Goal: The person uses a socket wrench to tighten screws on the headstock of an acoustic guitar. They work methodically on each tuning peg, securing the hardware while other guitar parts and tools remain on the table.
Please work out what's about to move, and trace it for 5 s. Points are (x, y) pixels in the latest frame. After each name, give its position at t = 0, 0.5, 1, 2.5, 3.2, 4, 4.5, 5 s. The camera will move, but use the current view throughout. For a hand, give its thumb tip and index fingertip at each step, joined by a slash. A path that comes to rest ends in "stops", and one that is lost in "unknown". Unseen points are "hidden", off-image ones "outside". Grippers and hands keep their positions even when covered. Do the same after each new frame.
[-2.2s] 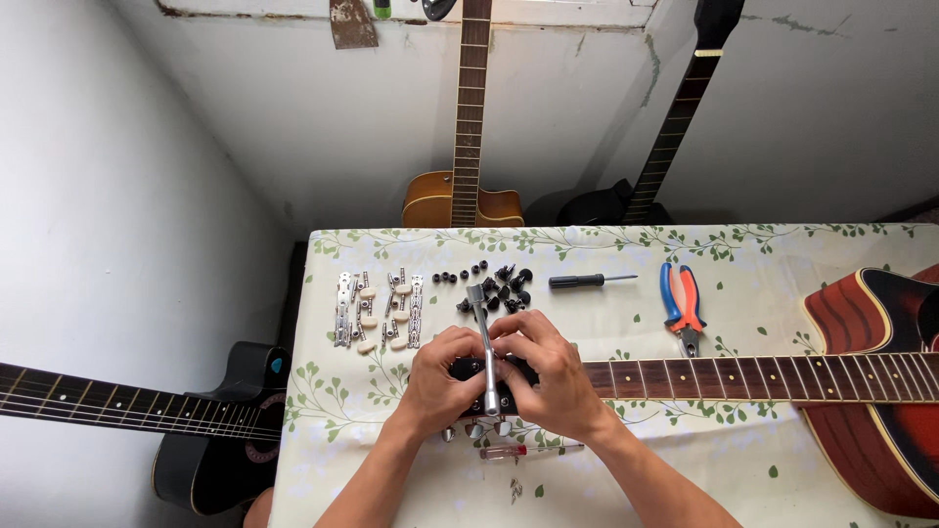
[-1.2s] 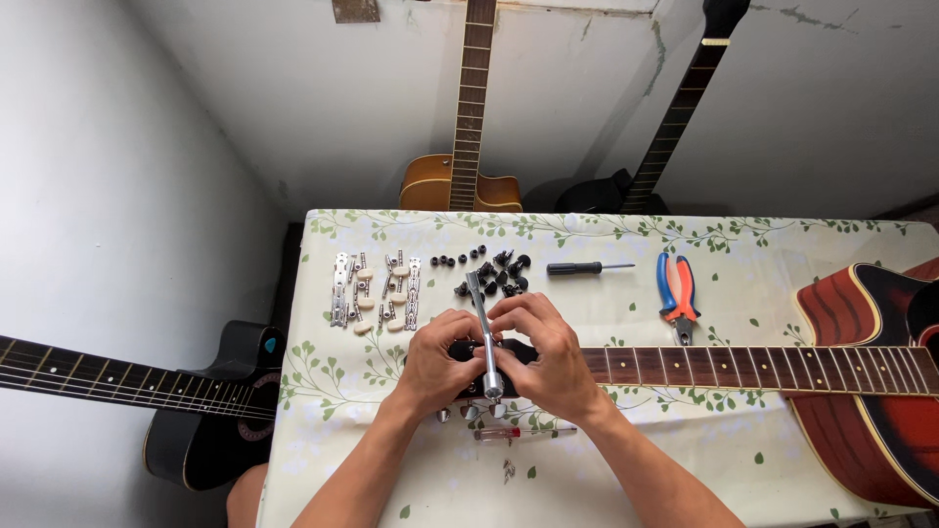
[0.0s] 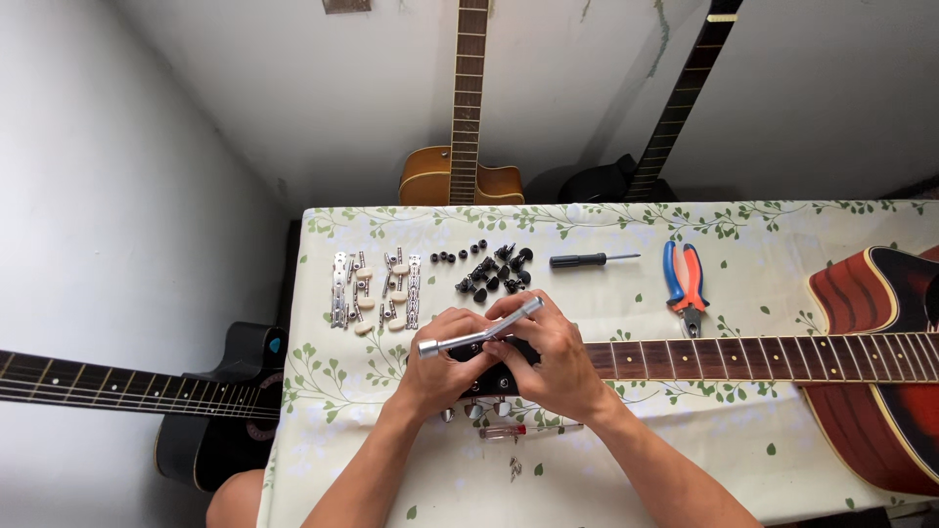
silver Y-shaped socket wrench: (486, 334) (488, 333) (489, 332) (475, 312) (427, 290) stops
small metal tuner bushing: hidden hidden hidden (496, 347) (489, 348) (486, 343) (506, 279) hidden
left hand: (505, 344)/(495, 344) (503, 346)/(498, 339) (499, 350)/(483, 346) (490, 326)/(492, 320) (455, 299)/(462, 298) stops
right hand: (492, 343)/(489, 336) (491, 341)/(487, 338) (488, 341)/(495, 338) (511, 318)/(498, 313) (494, 350)/(492, 348) (490, 351)/(492, 348) (508, 290)/(510, 279) (542, 234)/(538, 236)

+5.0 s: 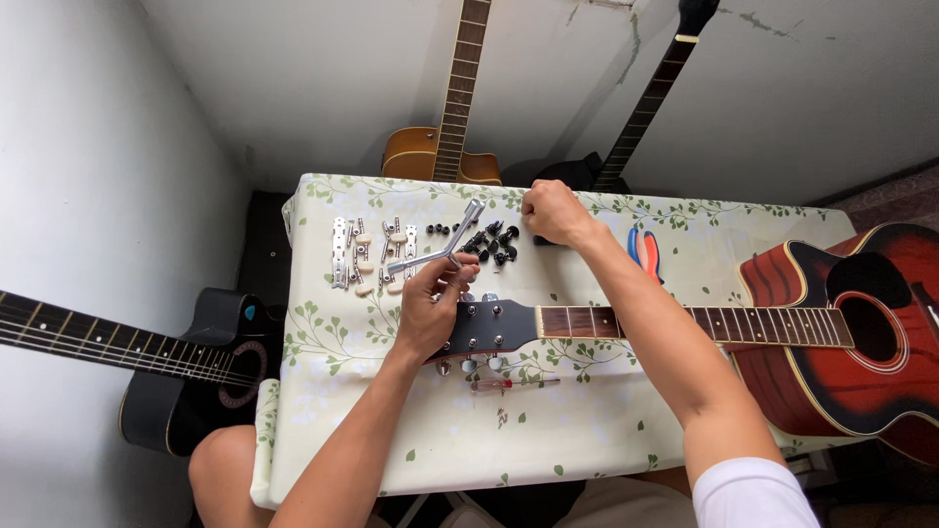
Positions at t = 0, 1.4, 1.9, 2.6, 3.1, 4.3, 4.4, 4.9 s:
silver Y-shaped socket wrench: (446, 254) (468, 290) (474, 295) (474, 294) (473, 294) stops
left hand: (471, 265)/(479, 261) (480, 309)/(487, 305) (468, 310)/(480, 308) (471, 311)/(481, 306) (471, 312)/(479, 308) (484, 316)/(471, 307) (487, 317)/(470, 314) (482, 310)/(461, 311)
right hand: (531, 214)/(527, 217) (490, 303)/(484, 279) (488, 336)/(486, 319) (496, 319)/(490, 318) (501, 312)/(494, 315) (462, 221)/(439, 231) (463, 222)/(437, 221) (465, 297)/(470, 285)

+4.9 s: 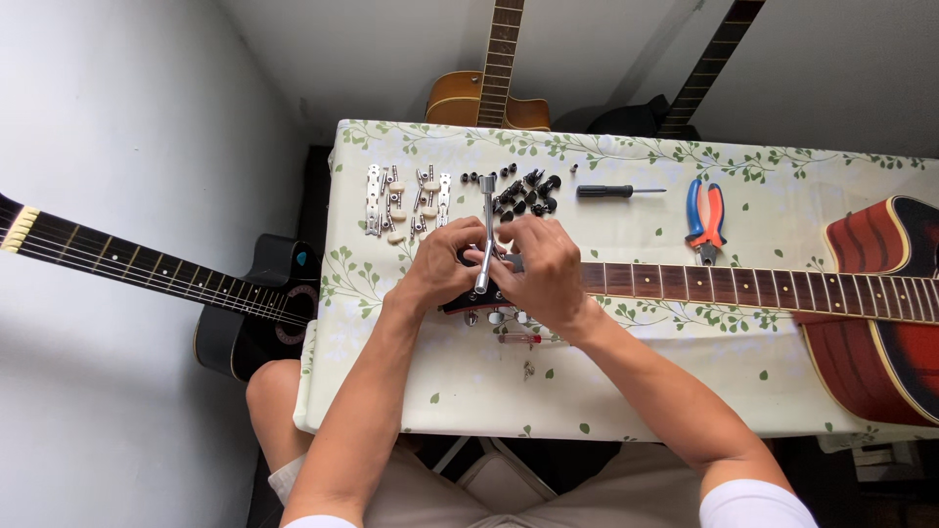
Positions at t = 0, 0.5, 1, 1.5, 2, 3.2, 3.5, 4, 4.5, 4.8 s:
left hand: (506, 261)/(484, 261) (498, 255)/(493, 256) (503, 263)/(500, 256) (512, 261)/(481, 260) (504, 254)/(507, 249) (515, 256)/(499, 259) (507, 266)/(501, 256) (507, 261)/(491, 261) (505, 254)/(501, 248) (505, 261)/(493, 255)
right hand: (487, 246)/(491, 234) (483, 242)/(484, 240) (489, 254)/(489, 241) (487, 255)/(501, 246) stops

